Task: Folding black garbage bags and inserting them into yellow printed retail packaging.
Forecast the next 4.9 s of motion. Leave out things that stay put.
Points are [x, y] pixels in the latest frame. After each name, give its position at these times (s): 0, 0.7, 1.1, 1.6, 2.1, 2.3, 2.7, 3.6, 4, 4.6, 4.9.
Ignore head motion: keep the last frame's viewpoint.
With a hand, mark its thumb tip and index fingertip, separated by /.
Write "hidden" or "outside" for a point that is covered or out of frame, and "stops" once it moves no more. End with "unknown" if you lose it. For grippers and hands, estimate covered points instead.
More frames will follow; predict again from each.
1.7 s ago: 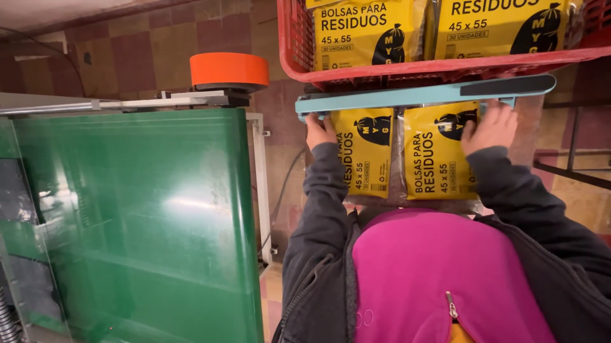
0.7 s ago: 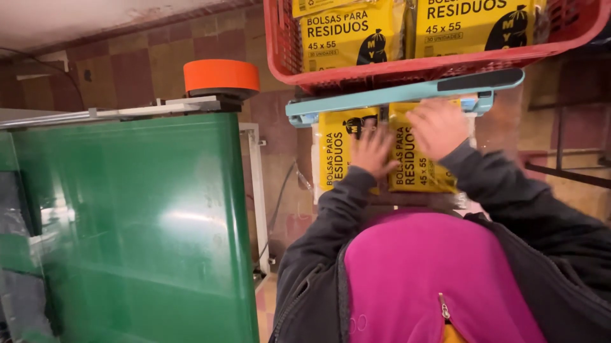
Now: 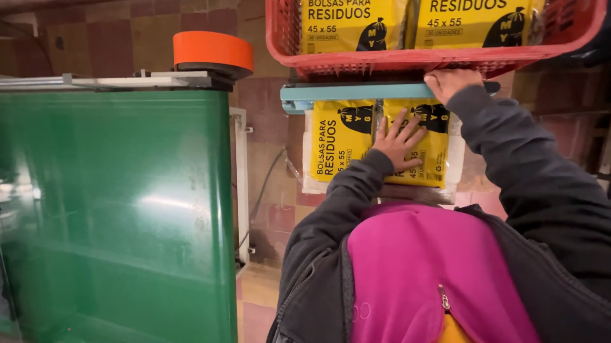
yellow pack of garbage bags: [342, 141] [342, 141] [342, 141] [342, 141] [347, 139] [347, 141] [344, 144] [363, 148] hidden hidden hidden
yellow pack of garbage bags: [416, 143] [412, 141] [412, 141] [412, 141] [412, 141] [412, 141] [414, 140] [390, 146] hidden hidden hidden
light blue heat sealer with lever: [391, 91] [387, 92] [388, 90] [390, 90] [391, 89] [394, 89] [275, 123] stops
stack of black garbage bags: [140, 208] [140, 208] [140, 208] [140, 208] [140, 208] [140, 208] [140, 208] [140, 208] [140, 208] [138, 223] [143, 233]
left hand: [420, 163]/[424, 127] [398, 182]/[409, 174] [396, 194]/[405, 190] [336, 142]/[309, 128] [339, 142]/[314, 132] [339, 142]/[315, 132] [339, 148]/[325, 145] [353, 156]/[345, 138] [259, 233]/[237, 226] [204, 256]/[194, 248] [181, 279]/[175, 274]
right hand: [427, 77]/[430, 77] [419, 83]/[429, 80] [421, 81]/[429, 78] [421, 81]/[430, 78] [426, 84]/[434, 81] [425, 85]/[436, 77] [432, 138]/[454, 122] [397, 163]/[398, 143] unknown

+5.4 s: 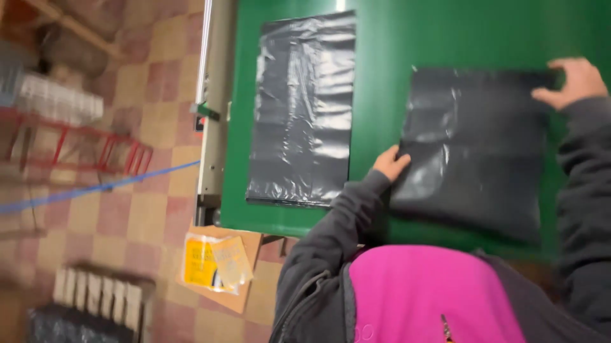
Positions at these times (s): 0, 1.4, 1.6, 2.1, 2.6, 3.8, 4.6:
stack of black garbage bags: [473, 152] [476, 185] [475, 187] [482, 189] [481, 195] hidden hidden
stack of black garbage bags: [303, 110] [303, 110] [303, 110] [303, 110] [303, 110] [297, 104] [335, 117]
left hand: [409, 156]/[400, 147] [429, 152]/[422, 133] [458, 183]/[465, 151] [421, 218]/[416, 208] [437, 174]/[437, 173] [284, 211]/[267, 176] [275, 127]/[275, 123]
right hand: [533, 98]/[553, 77] [500, 228]/[520, 220] [455, 183]/[474, 168] [433, 233]/[443, 200] [500, 217]/[503, 228] [334, 160]/[344, 167] [369, 82]/[382, 73]

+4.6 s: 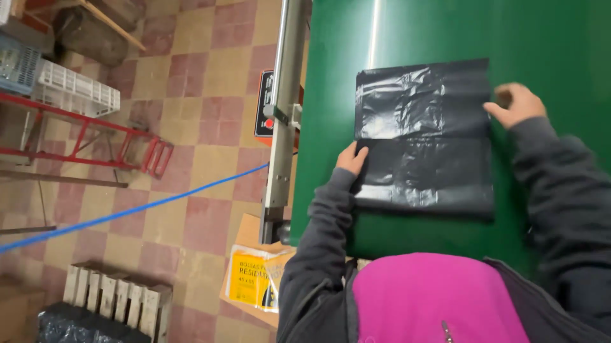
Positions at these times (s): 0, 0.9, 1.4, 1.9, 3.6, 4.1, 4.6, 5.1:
stack of black garbage bags: [424, 138] [416, 158] [416, 178] [439, 216] hidden [478, 252] [511, 265] [525, 228]
yellow printed packaging sleeve: [260, 278] [260, 278] [260, 278] [260, 278] [307, 286] [384, 194] [390, 187] [388, 193]
left hand: [366, 150]/[363, 144] [360, 142]/[354, 144] [369, 199]/[362, 175] [416, 215]/[417, 220] [303, 306]/[301, 302] [350, 214]/[343, 212] [368, 194]/[360, 179] [405, 239]/[406, 231]
right hand: [485, 106]/[499, 95] [471, 180]/[462, 167] [464, 219]/[464, 199] [439, 254]/[431, 241] unknown

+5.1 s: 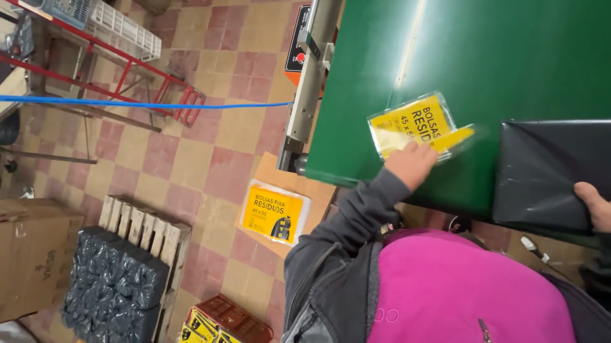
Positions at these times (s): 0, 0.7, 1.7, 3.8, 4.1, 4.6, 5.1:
stack of black garbage bags: [554, 176] [492, 217] [450, 212] hidden hidden hidden hidden
yellow printed packaging sleeve: [416, 128] [437, 131] [448, 128] hidden [407, 112] stops
yellow printed packaging sleeve: [274, 213] [274, 213] [274, 213] [274, 213] [272, 208] [265, 206] [472, 102]
left hand: [426, 165]/[429, 157] [446, 177]/[441, 167] [457, 173]/[462, 160] [287, 216]/[287, 211] [291, 217]/[288, 215] [270, 204]/[274, 207] [486, 132]/[484, 127]
right hand: [573, 186]/[570, 183] [516, 226]/[519, 206] [457, 200]/[467, 184] unknown

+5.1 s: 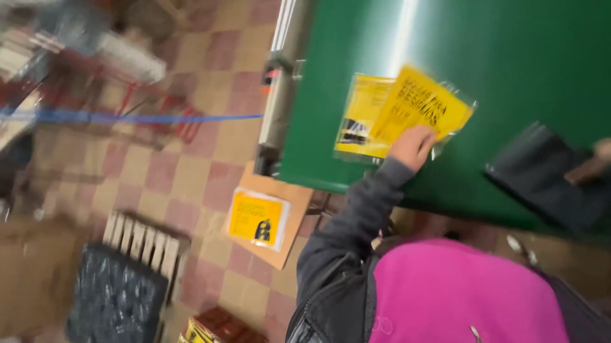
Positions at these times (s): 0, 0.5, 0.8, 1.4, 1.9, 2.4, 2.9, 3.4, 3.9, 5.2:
stack of black garbage bags: [554, 179] [565, 224] [557, 206] [506, 204] [490, 196] [489, 202] [477, 198] hidden hidden hidden
yellow printed packaging sleeve: [368, 116] [368, 116] [368, 116] [368, 116] [368, 116] [368, 116] [368, 116] [368, 116] [368, 116] outside
yellow printed packaging sleeve: [420, 112] [484, 113] [485, 114] [496, 114] [496, 121] [514, 142] [479, 187] [354, 84] [375, 113] outside
left hand: [432, 139]/[432, 135] [495, 153]/[491, 149] [495, 147]/[492, 146] [509, 166]/[519, 154] [444, 163]/[440, 156] [457, 176]/[451, 175] [416, 182]/[411, 198] [321, 105]/[322, 116] [373, 109]/[374, 88] [484, 330]/[514, 314]
right hand: [572, 151]/[582, 123] [596, 232]/[592, 212] [569, 222]/[573, 204] [503, 202]/[517, 182] [525, 170]/[522, 177] [539, 199]/[537, 204] [539, 185]/[537, 200] [401, 129]/[400, 125] [397, 157]/[399, 164] outside/[493, 341]

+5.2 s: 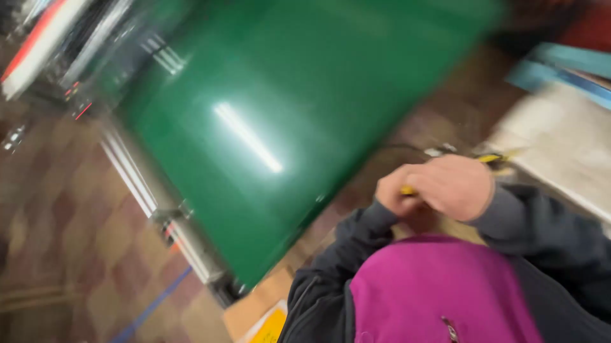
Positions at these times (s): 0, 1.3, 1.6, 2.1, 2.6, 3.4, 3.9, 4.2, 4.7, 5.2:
light blue heat sealer with lever: [573, 69] [573, 69] [573, 69] [573, 69] outside outside outside outside outside outside
yellow printed packaging sleeve: [449, 176] [610, 114] outside outside outside outside outside [600, 119] stops
yellow printed packaging sleeve: [463, 170] outside outside outside outside outside outside outside outside outside
left hand: [430, 194]/[425, 167] [581, 76]/[567, 82] [582, 69]/[566, 75] [604, 61]/[584, 61] outside outside outside outside outside [597, 183]/[594, 137]
right hand: [421, 190]/[412, 183] outside outside outside outside outside outside outside outside outside

